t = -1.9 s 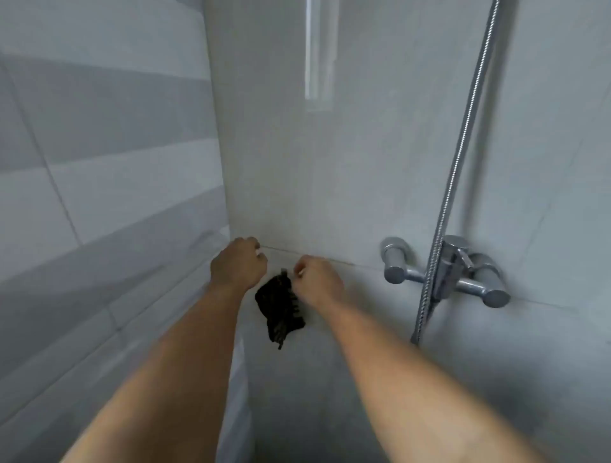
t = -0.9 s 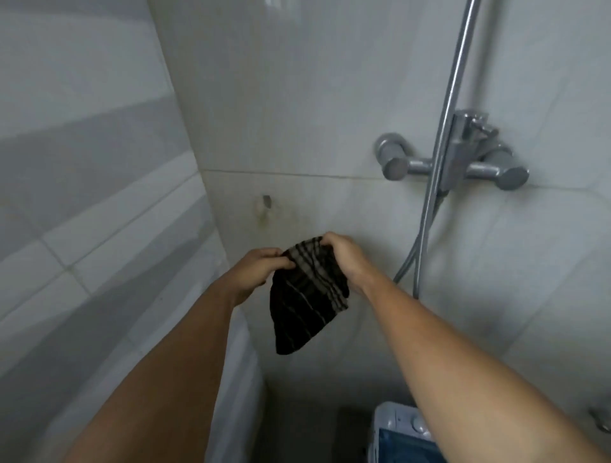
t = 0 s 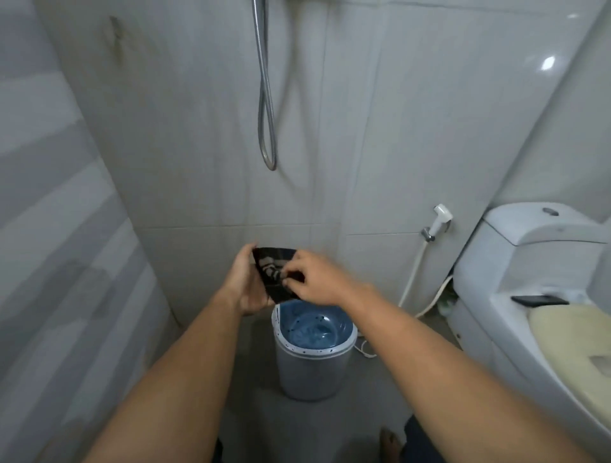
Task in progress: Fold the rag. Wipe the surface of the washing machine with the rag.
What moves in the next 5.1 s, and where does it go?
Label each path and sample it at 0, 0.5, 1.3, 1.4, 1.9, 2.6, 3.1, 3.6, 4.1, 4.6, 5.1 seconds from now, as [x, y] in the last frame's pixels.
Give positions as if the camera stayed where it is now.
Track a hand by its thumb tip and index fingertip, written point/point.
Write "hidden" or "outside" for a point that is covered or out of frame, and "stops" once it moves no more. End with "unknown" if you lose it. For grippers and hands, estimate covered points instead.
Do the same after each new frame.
dark plaid rag: [273, 271] [307, 298] [316, 310] [315, 305] [325, 324] [303, 289] [283, 284] [286, 284] [289, 287] [296, 278] [290, 274]
left hand: [264, 247]/[289, 262] [291, 282]/[301, 286] [299, 299]/[299, 299] [298, 294]/[294, 285] [310, 303]/[315, 305] [269, 323]/[259, 323] [272, 324]/[278, 321] stops
right hand: [284, 284]/[279, 278] [329, 279]/[326, 267] [321, 319]/[318, 303] [322, 310]/[320, 299] [318, 319]/[320, 304] [305, 281]/[305, 284] [288, 295]/[286, 284] [292, 296]/[291, 285] [293, 299]/[293, 288] [307, 290]/[302, 281] [298, 286]/[296, 278]

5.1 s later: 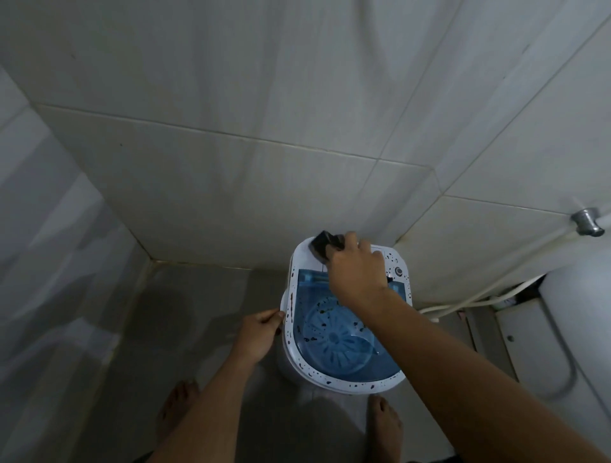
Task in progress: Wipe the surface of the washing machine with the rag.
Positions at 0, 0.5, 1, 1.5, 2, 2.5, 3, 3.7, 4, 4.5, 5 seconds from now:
dark plaid rag: [325, 244] [304, 246] [296, 251] [312, 252] [329, 257] [374, 241] [391, 258] [390, 268] [415, 246] [413, 257] [398, 257]
right hand: [337, 269]/[334, 251] [317, 266]/[311, 239] [315, 276]/[300, 249] [326, 280]/[316, 254] [343, 286]/[343, 269] [384, 256]/[378, 246] [396, 280]/[394, 261] [396, 296]/[391, 273] [421, 266]/[419, 255] [418, 282]/[415, 263] [406, 273]/[403, 257]

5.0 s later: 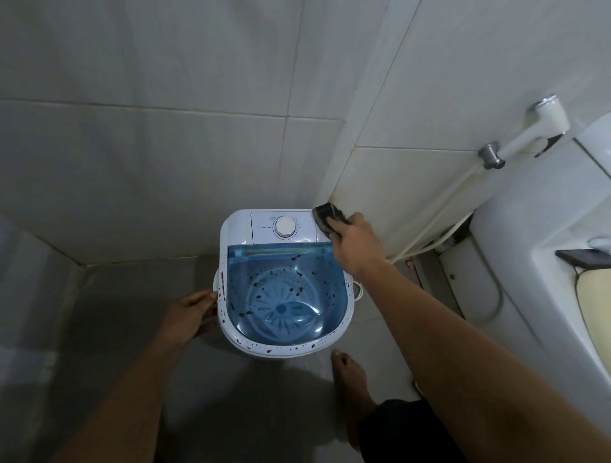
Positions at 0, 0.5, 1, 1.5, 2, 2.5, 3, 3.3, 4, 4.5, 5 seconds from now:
dark plaid rag: [327, 218] [357, 236] [351, 245] [323, 218] [355, 211] [355, 280] [350, 255] [358, 299] [320, 332] [263, 341] [303, 337]
right hand: [336, 232]/[332, 217] [362, 243]/[362, 242] [355, 266]/[350, 253] [328, 234]/[328, 221] [359, 224]/[361, 212] [349, 308]/[348, 287] [350, 277]/[352, 258] [349, 326]/[358, 302] [317, 369]/[316, 334] [270, 388]/[258, 345] [308, 374]/[315, 334]

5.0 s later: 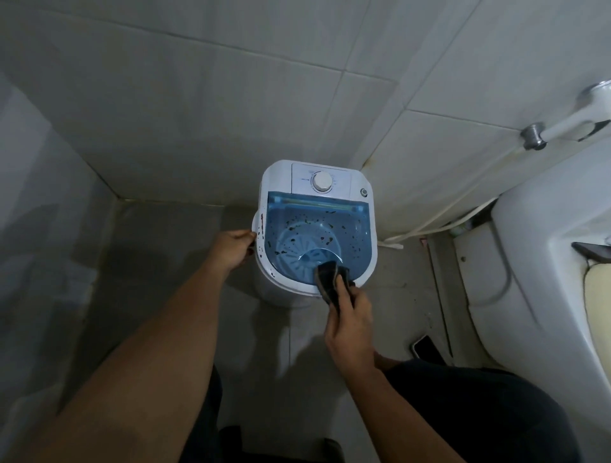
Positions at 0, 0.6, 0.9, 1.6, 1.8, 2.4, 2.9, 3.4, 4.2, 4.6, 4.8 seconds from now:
dark plaid rag: [330, 279] [261, 269] [256, 285] [252, 224] [245, 243] [256, 222] [274, 174] [261, 257] [272, 255] [288, 203] [278, 244]
left hand: [255, 233]/[258, 234] [242, 218]/[260, 237] [240, 216]/[261, 236] [218, 202]/[244, 226] [219, 203]/[249, 228] [221, 201]/[249, 228] [223, 204]/[249, 230] [226, 202]/[251, 230] [238, 208]/[259, 232] [244, 208]/[260, 231] [244, 209]/[261, 232]
right hand: [332, 310]/[341, 278] [278, 304]/[268, 268] [276, 293]/[261, 270] [270, 236]/[252, 218] [267, 240]/[248, 231] [278, 237]/[255, 219] [291, 186]/[277, 170] [285, 266]/[261, 256] [295, 261]/[275, 248] [302, 221]/[295, 200] [300, 262]/[286, 239]

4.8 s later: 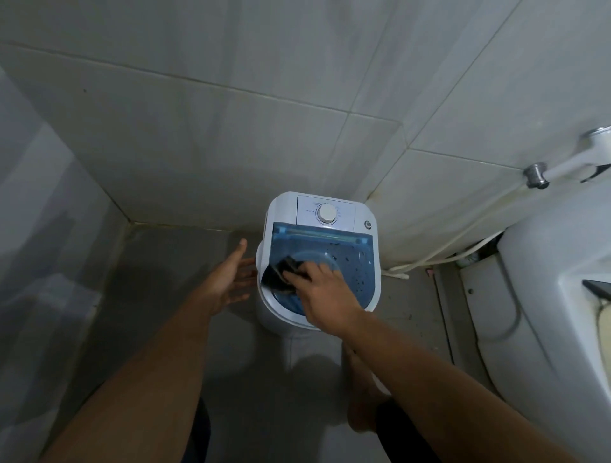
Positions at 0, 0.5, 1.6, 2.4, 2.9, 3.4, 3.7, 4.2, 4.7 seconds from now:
dark plaid rag: [281, 275] [332, 236] [365, 239] [327, 299] [358, 273] [361, 286] [313, 306] [385, 299] [368, 309]
right hand: [302, 295]/[288, 270] [341, 259]/[340, 239] [372, 261]/[374, 241] [331, 328]/[330, 301] [355, 297]/[364, 276] [357, 310]/[369, 288] [311, 339]/[318, 309] [375, 316]/[392, 305] [352, 322]/[372, 304]

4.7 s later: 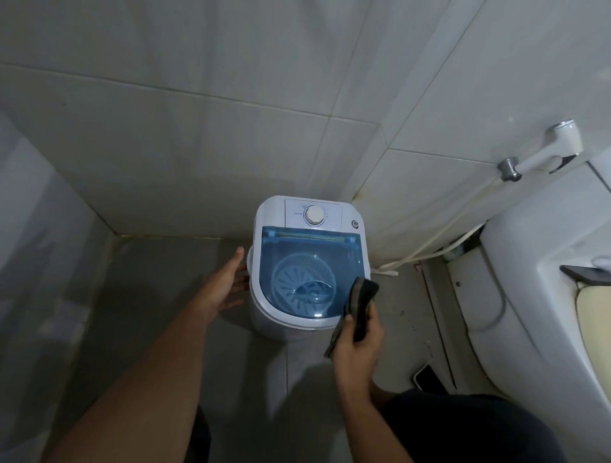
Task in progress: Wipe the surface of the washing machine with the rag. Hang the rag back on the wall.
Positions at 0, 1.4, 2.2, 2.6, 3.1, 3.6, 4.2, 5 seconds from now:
dark plaid rag: [360, 305] [256, 214] [264, 196] [241, 236] [256, 219] [254, 215] [279, 342] [399, 331]
left hand: [245, 247]/[258, 267] [225, 238]/[253, 263] [223, 242]/[253, 265] [205, 242]/[239, 264] [246, 268]/[250, 268] [245, 267]/[249, 266] [234, 303]/[238, 309] [438, 293]/[419, 139]
right hand: [345, 319]/[364, 300] [269, 227]/[262, 212] [272, 202]/[271, 197] [256, 248]/[244, 230] [267, 236]/[262, 217] [270, 232]/[263, 213] [280, 360]/[265, 346] [450, 245]/[476, 159]

